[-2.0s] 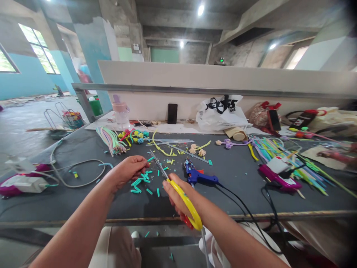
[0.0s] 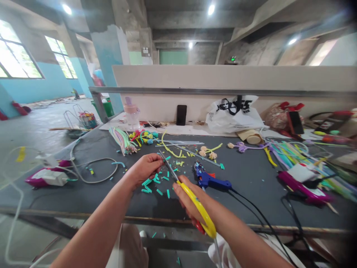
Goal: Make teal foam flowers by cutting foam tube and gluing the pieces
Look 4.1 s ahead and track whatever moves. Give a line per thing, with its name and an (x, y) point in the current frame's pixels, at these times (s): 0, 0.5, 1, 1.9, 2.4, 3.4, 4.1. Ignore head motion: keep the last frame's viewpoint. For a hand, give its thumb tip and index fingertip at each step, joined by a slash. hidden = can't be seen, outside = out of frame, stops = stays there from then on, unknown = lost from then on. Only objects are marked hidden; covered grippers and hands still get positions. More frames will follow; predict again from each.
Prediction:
scissors with red and yellow handles: (182, 186) (180, 186) (181, 185) (183, 185) (182, 185) (179, 185) (129, 164)
left hand: (166, 162)/(162, 166) (164, 164)/(162, 167) (165, 163)/(161, 166) (161, 160)/(158, 159) (162, 161)/(161, 161) (156, 170)/(160, 163) (118, 178)/(122, 169)
right hand: (173, 184)/(176, 189) (172, 184)/(177, 191) (174, 181)/(178, 190) (175, 181)/(179, 196) (175, 181)/(179, 196) (178, 174)/(169, 182) (133, 146)/(118, 161)

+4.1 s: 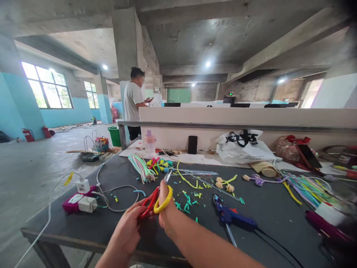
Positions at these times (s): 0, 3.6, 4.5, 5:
scissors with red and yellow handles: (161, 194) (146, 201) stops
teal foam flower: (166, 165) (166, 165) (166, 165) (166, 155)
left hand: (147, 207)/(150, 199) (179, 159)/(180, 158) (170, 159)/(169, 157) (170, 157)/(168, 156)
right hand: (160, 177)/(148, 190) (210, 229)/(201, 214) unknown

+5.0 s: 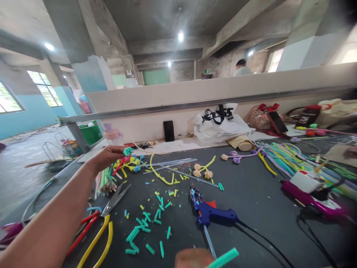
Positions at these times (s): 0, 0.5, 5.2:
teal foam flower: (128, 152) (113, 150) hidden
left hand: (127, 155)/(129, 154) (120, 161)/(122, 161) (124, 149)/(123, 147)

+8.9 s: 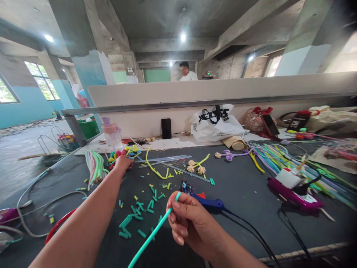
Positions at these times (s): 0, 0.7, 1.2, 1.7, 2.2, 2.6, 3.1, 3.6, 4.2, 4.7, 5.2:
long teal foam tube: (146, 243) (137, 251) (133, 252) (176, 262) (185, 267) outside outside outside outside outside outside
blue foam flower with yellow stem: hidden (130, 156) (128, 154) (149, 164) (161, 191) (158, 194) (156, 188) (152, 186) (152, 184) (129, 164) hidden
right hand: (172, 202)/(171, 206) (169, 204)/(168, 208) (167, 206)/(166, 210) (176, 192)/(174, 192) (170, 197)/(168, 194) (168, 200)/(167, 200) (165, 204)/(160, 203) (162, 209)/(156, 209) (161, 210)/(157, 207) (177, 192)/(166, 202) (182, 185)/(170, 200)

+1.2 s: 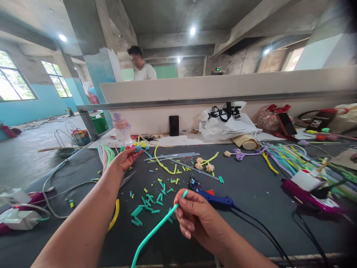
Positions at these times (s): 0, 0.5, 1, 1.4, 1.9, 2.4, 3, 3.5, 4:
long teal foam tube: (148, 237) (189, 250) (197, 256) (196, 259) (196, 262) (195, 265) (194, 267) (178, 265) (192, 266)
blue foam flower with yellow stem: (138, 149) (160, 158) (174, 184) (170, 187) (167, 181) (164, 180) (163, 178) (139, 159) hidden
left hand: (136, 148)/(137, 146) (160, 161)/(163, 153) (173, 196)/(179, 177) (164, 192)/(174, 178) (162, 182)/(168, 173) (159, 182)/(164, 174) (160, 175)/(160, 169) (136, 154)/(138, 154) (163, 152)/(160, 157)
right hand: (179, 198)/(177, 202) (188, 186)/(185, 186) (182, 190)/(179, 188) (180, 193)/(179, 193) (177, 196)/(171, 196) (174, 201)/(168, 201) (173, 202)/(169, 200) (188, 186)/(178, 195) (193, 180)/(182, 194)

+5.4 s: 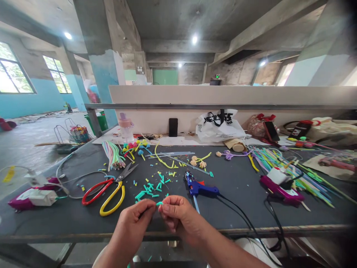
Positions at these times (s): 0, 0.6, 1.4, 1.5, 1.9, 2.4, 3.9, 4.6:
long teal foam tube: (158, 204) (161, 209) (155, 236) (155, 236) (155, 230) (159, 211) (156, 259) (166, 259)
left hand: (156, 207)/(158, 216) (160, 217)/(156, 231) (152, 227)/(150, 237) (153, 227)/(149, 238) (153, 221)/(149, 232) (157, 221)/(159, 232) (158, 222)/(160, 231) (158, 225)/(163, 226)
right hand: (162, 205)/(163, 209) (159, 203)/(158, 206) (156, 248)/(158, 243) (156, 244)/(158, 240) (153, 237)/(157, 234) (161, 208)/(161, 211) (160, 234)/(165, 228) (158, 226)/(166, 208)

